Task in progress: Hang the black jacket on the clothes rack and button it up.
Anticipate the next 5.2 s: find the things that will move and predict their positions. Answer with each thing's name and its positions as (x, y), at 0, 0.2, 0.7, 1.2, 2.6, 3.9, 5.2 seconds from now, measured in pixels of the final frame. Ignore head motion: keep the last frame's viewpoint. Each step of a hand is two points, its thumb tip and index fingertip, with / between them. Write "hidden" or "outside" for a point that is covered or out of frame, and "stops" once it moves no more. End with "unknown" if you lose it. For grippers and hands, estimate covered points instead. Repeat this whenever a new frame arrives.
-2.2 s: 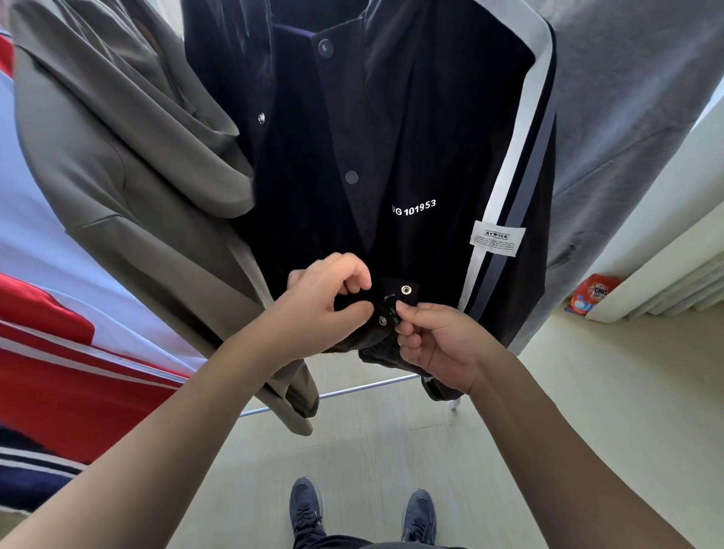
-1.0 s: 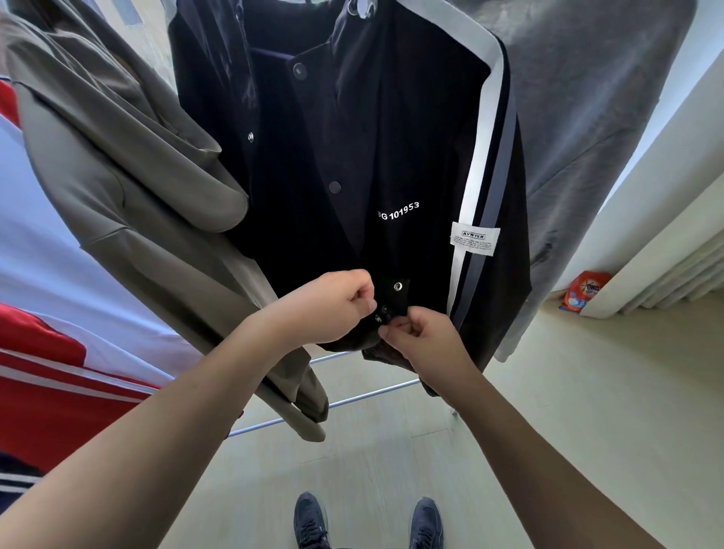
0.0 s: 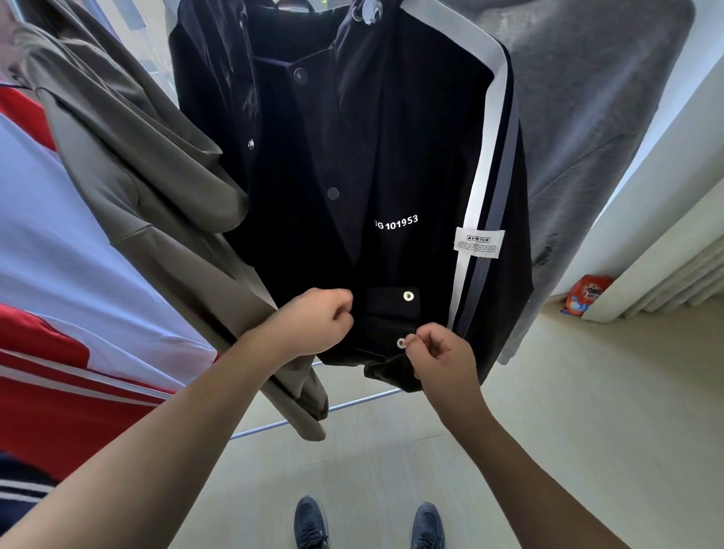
black striped jacket on a purple hanger: (362, 187) (357, 190) (356, 197) (367, 207) (377, 208) (331, 163) (261, 183)
left hand: (342, 314)/(336, 323) (350, 305)/(344, 315) (331, 278)/(336, 279) (289, 236)/(302, 221) outside outside outside
right hand: (406, 335)/(414, 357) (402, 319)/(419, 347) (412, 391)/(427, 388) (354, 334)/(369, 336) (329, 237)/(327, 237) outside outside

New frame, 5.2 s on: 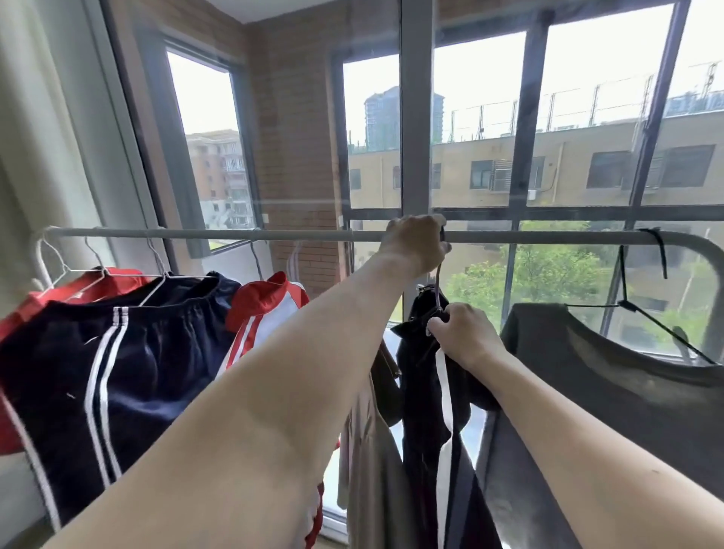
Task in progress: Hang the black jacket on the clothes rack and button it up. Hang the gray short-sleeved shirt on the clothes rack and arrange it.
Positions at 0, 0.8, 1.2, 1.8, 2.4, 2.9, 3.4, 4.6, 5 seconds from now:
black striped jacket on a purple hanger: (439, 436) (443, 433) (463, 427) (461, 426) (451, 420) (460, 421) (468, 421) (473, 386) (473, 386)
gray shirt on a black hanger: (605, 424) (605, 424) (605, 424) (605, 424) (605, 424) (605, 424) (605, 424) outside outside
left hand: (447, 244)/(440, 236) (462, 247)/(468, 224) (465, 248)/(460, 242) (468, 249)/(462, 237) (467, 250)/(462, 227) (467, 251)/(462, 229) (472, 247)/(462, 216) (626, 289)/(631, 301) (621, 269)/(635, 289)
right hand: (438, 321)/(450, 333) (453, 317)/(459, 330) (457, 315)/(465, 332) (457, 316)/(467, 329) (475, 286)/(497, 261) (474, 289)/(500, 262) (487, 290)/(510, 261) (708, 378)/(696, 376) (723, 338)/(712, 339)

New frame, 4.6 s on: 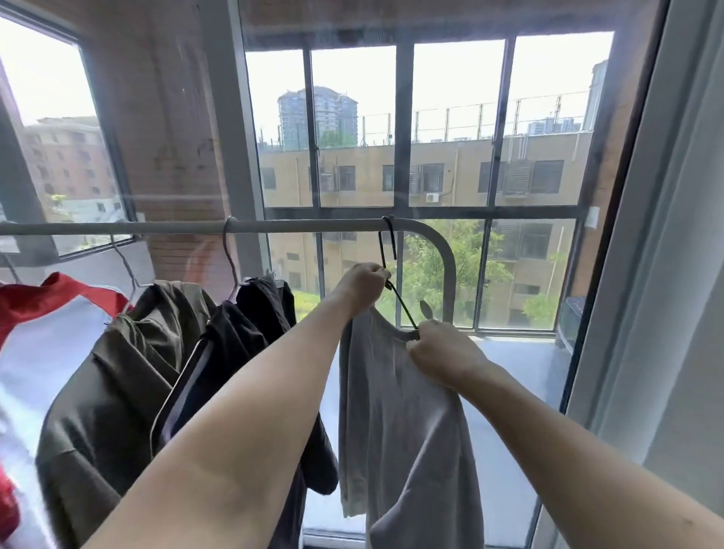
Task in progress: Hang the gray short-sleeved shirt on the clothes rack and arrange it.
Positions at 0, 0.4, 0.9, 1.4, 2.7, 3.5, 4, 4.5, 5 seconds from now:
gray shirt on a black hanger: (407, 441) (424, 415) (427, 406) (429, 427) outside outside (375, 431) (385, 402) (379, 407)
left hand: (382, 272)/(390, 282) (379, 254)/(390, 271) (366, 251)/(381, 266) (365, 292)/(378, 303) (393, 420)/(402, 454) (327, 298)/(334, 321) (353, 260)/(357, 273) (360, 240)/(368, 252) (358, 275)/(360, 282)
right hand: (417, 341)/(419, 341) (420, 306)/(419, 308) (411, 282)/(408, 278) (423, 316)/(420, 315) (491, 429)/(437, 343) (423, 374)/(394, 316) (416, 332)/(397, 300) (403, 330)/(380, 294) (397, 334)/(386, 322)

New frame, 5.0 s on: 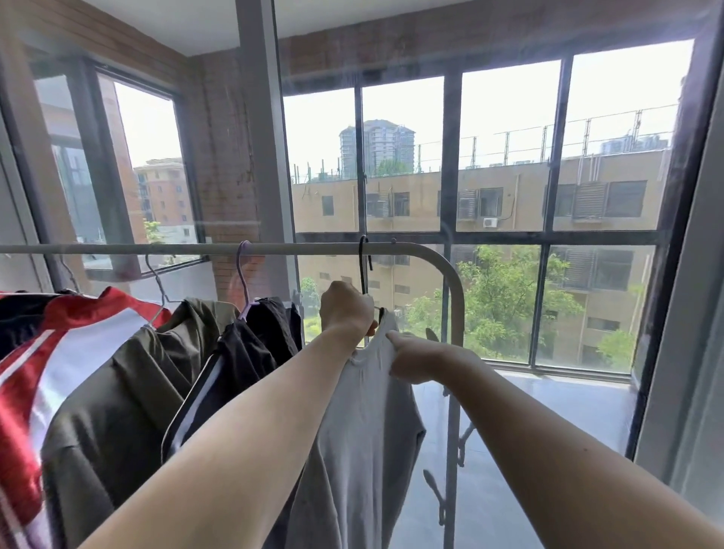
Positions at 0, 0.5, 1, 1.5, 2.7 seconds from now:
gray shirt on a black hanger: (360, 441) (366, 452) (376, 471) (369, 474) (359, 475)
left hand: (363, 299)/(366, 307) (358, 308)/(363, 317) (358, 320)/(364, 326) (362, 321)/(369, 330) (361, 324)/(365, 332)
right hand: (403, 364)/(395, 350) (390, 379)/(385, 360) (408, 397)/(400, 370) (405, 400)/(399, 384) (407, 406)/(400, 382)

